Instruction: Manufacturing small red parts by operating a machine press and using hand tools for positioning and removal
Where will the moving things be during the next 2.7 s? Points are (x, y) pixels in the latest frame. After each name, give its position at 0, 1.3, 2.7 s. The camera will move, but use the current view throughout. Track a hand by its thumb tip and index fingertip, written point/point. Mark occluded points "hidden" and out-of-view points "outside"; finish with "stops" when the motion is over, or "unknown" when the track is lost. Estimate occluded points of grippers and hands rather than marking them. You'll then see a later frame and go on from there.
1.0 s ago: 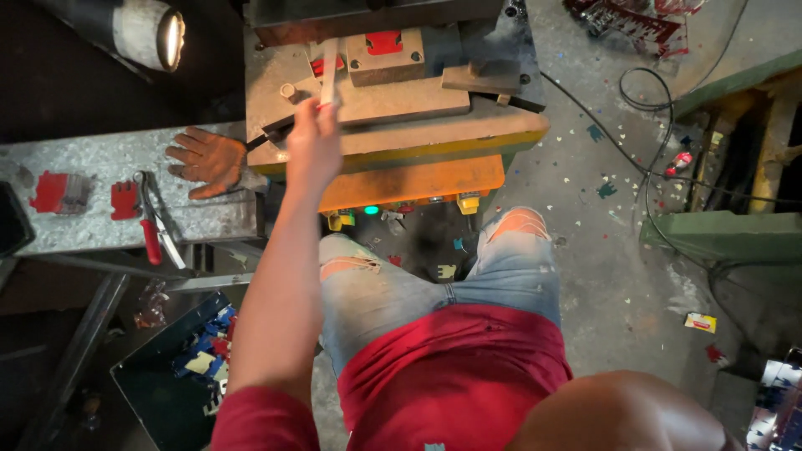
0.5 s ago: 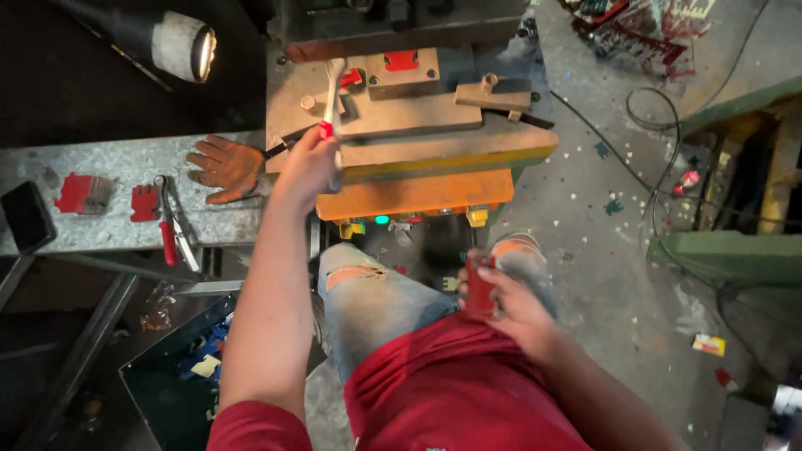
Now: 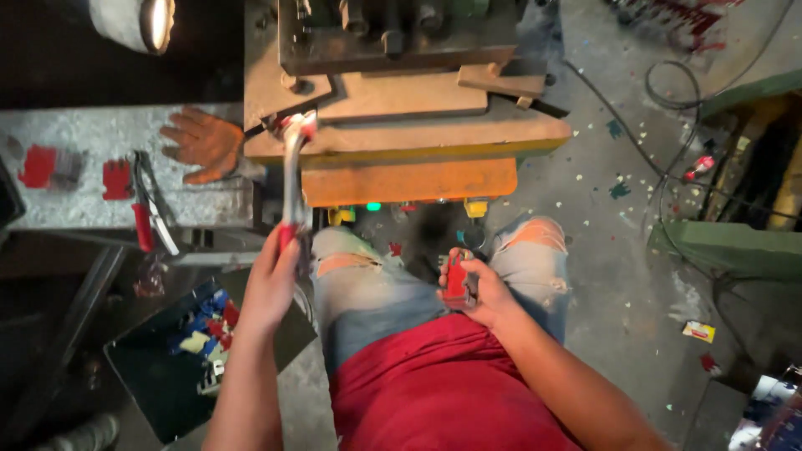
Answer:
metal pliers with red handle: (291, 200) (386, 80) (427, 233)
small flat red part: (404, 24) (404, 24) (473, 162)
stack of flat red parts: (456, 278) (455, 280) (508, 264)
left hand: (297, 248)/(292, 228) (366, 128)/(362, 94) (401, 275)/(404, 244)
right hand: (464, 264)/(455, 253) (458, 268)/(445, 251) (523, 251)/(515, 229)

